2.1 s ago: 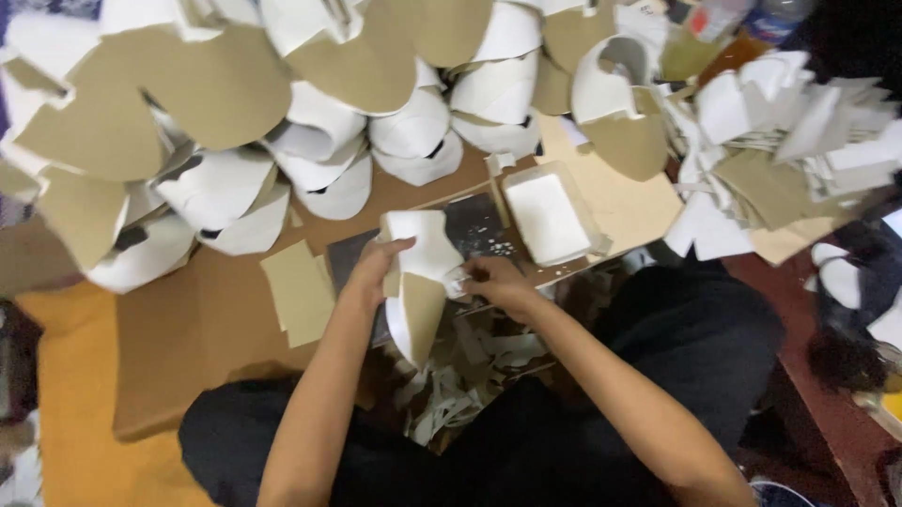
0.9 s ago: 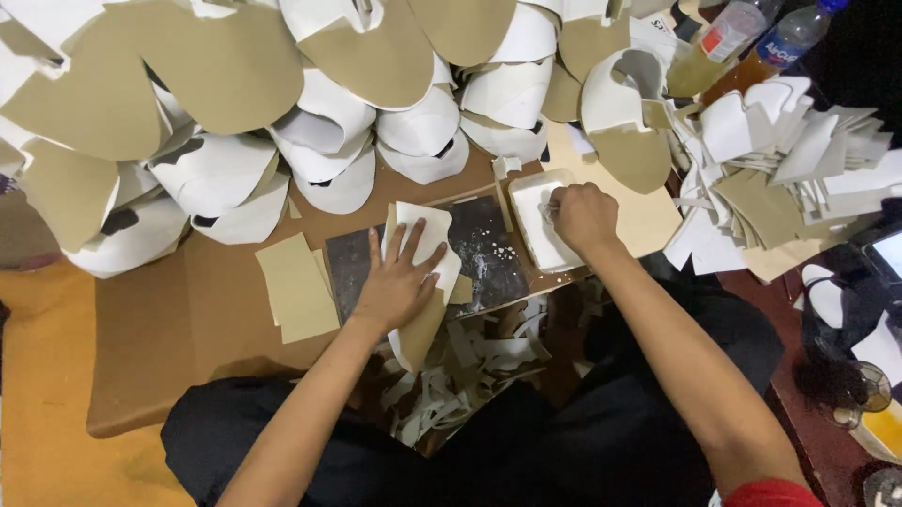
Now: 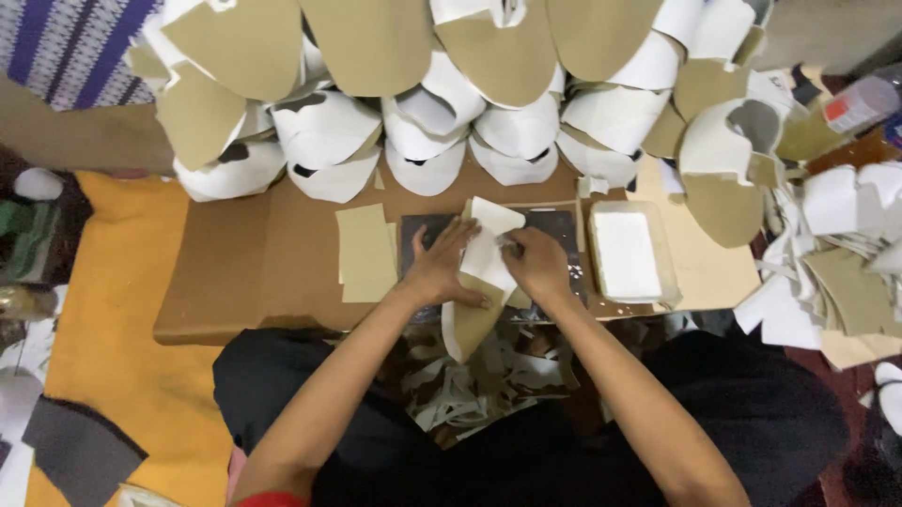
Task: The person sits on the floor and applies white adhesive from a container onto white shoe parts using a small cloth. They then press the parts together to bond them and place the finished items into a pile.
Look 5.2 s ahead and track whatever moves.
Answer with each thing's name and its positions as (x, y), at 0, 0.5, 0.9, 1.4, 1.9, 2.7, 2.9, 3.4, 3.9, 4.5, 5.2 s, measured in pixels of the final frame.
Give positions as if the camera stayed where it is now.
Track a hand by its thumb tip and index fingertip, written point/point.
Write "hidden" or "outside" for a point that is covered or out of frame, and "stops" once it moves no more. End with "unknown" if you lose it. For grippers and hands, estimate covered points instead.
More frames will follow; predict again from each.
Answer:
small glue cloth: (506, 245) (511, 231) (496, 244) (470, 260) (498, 279) (522, 289) (512, 275) (492, 246) (468, 259) (521, 208) (513, 202)
right hand: (506, 248)/(505, 237) (509, 236)/(514, 224) (496, 250)/(493, 238) (475, 253)/(458, 251) (501, 274)/(494, 276) (517, 284)/(517, 280) (512, 269)/(508, 264) (495, 247)/(491, 240) (468, 267)/(465, 258) (525, 211)/(524, 204) (518, 204)/(508, 192)

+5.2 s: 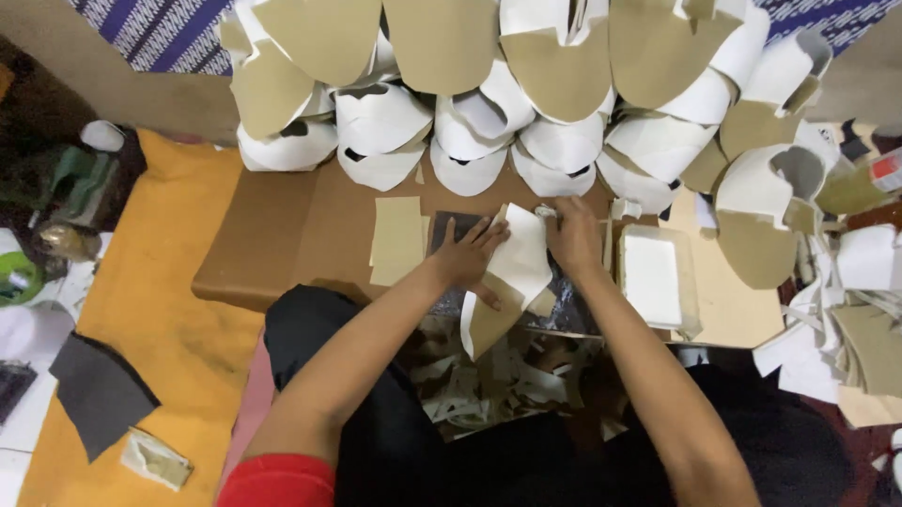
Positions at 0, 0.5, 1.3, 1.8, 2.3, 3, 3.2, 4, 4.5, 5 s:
small glue cloth: (545, 213) (543, 269) (529, 263) (532, 234) (512, 238) (527, 291) (544, 284) (540, 254) (513, 281) (527, 303)
right hand: (550, 215)/(542, 202) (545, 275)/(544, 268) (524, 269)/(526, 257) (532, 241)/(532, 234) (514, 242)/(511, 234) (531, 296)/(528, 283) (546, 289)/(546, 279) (544, 258)/(542, 251) (518, 274)/(505, 280) (533, 304)/(519, 298)

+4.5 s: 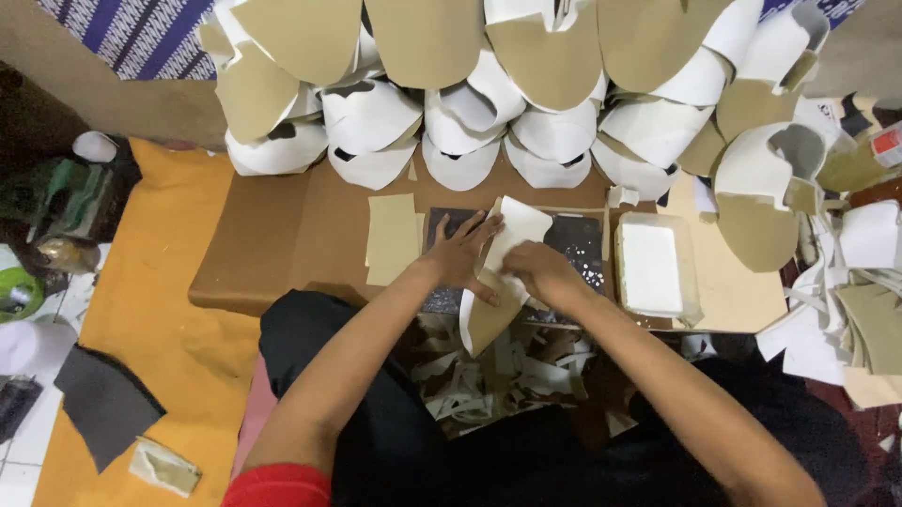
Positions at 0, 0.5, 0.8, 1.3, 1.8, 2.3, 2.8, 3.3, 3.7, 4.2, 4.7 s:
white and tan shoe upper: (499, 273) (506, 272) (504, 273) (504, 273) (506, 273) (500, 275) (506, 275) (504, 272) (516, 231) (496, 245) (488, 246)
small glue cloth: (509, 276) (523, 297) (538, 270) (534, 242) (549, 205) (487, 259) (550, 210) (548, 222) (567, 230) (565, 239) (582, 257)
left hand: (508, 309)/(501, 221) (506, 308)/(502, 225) (506, 311)/(501, 226) (504, 308)/(503, 224) (505, 310)/(501, 227) (506, 307)/(499, 226) (505, 309)/(500, 227) (528, 213)/(492, 207) (503, 193)/(529, 195) (529, 260)/(523, 223) (519, 274)/(509, 232)
right hand: (513, 269)/(500, 275) (530, 299)/(516, 294) (538, 275)/(535, 268) (534, 247)/(532, 243) (553, 205)/(543, 199) (487, 260)/(483, 250) (551, 211)/(551, 210) (549, 220)/(547, 216) (564, 242)/(565, 214) (562, 240)/(570, 225) (584, 269)/(592, 247)

